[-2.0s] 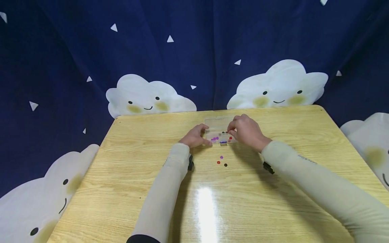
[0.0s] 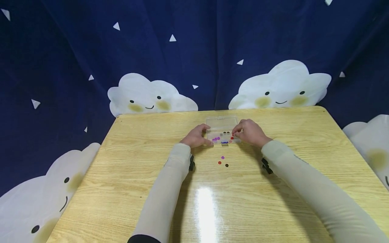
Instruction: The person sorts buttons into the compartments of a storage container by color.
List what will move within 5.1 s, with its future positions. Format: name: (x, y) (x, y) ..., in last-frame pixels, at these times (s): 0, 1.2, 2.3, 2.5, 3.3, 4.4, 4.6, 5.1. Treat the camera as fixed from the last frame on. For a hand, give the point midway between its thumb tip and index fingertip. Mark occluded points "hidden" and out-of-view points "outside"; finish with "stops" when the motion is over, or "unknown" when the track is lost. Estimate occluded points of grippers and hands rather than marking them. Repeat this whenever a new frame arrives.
right hand: (235, 134) (233, 135) (222, 152) (222, 155) (223, 158) stops

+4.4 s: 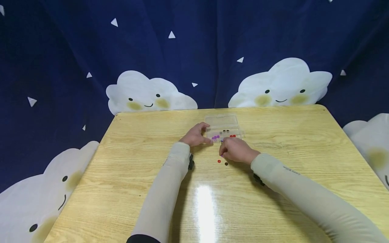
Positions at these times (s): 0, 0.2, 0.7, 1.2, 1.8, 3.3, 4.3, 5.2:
right hand: (223, 156) (223, 156) (224, 157) (224, 156) (224, 155) (223, 144) (222, 131) (218, 132)

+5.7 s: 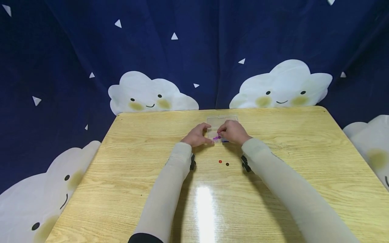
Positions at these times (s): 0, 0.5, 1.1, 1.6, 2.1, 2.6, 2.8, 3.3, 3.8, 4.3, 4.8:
right hand: (221, 133) (225, 132) (228, 135) (226, 144) (227, 152) (227, 163) stops

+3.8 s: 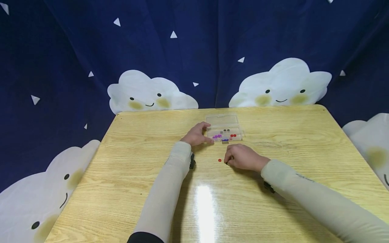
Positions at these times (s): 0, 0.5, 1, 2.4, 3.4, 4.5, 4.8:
black button: (227, 163) (227, 163) (227, 163) (226, 161) (226, 156) (226, 133) (223, 130)
right hand: (228, 163) (228, 162) (229, 164) (227, 161) (227, 155) (228, 132) (226, 129)

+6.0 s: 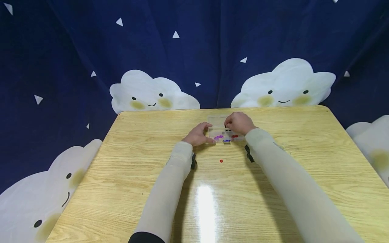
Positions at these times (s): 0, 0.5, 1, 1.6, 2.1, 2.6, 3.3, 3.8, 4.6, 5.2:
right hand: (227, 125) (227, 125) (227, 124) (230, 130) (224, 142) (221, 153) (222, 161) stops

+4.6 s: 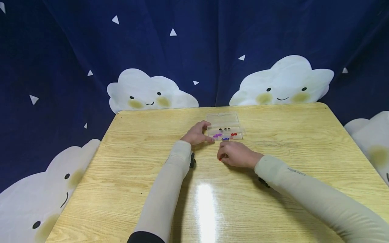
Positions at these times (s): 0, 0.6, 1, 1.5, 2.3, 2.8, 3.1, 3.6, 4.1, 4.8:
red button: (220, 159) (220, 159) (220, 159) (220, 159) (221, 157) (230, 141) (233, 134) (233, 130) (235, 131) (237, 133)
right hand: (222, 161) (222, 160) (223, 160) (223, 160) (222, 158) (232, 142) (236, 134) (235, 129) (239, 129) (240, 131)

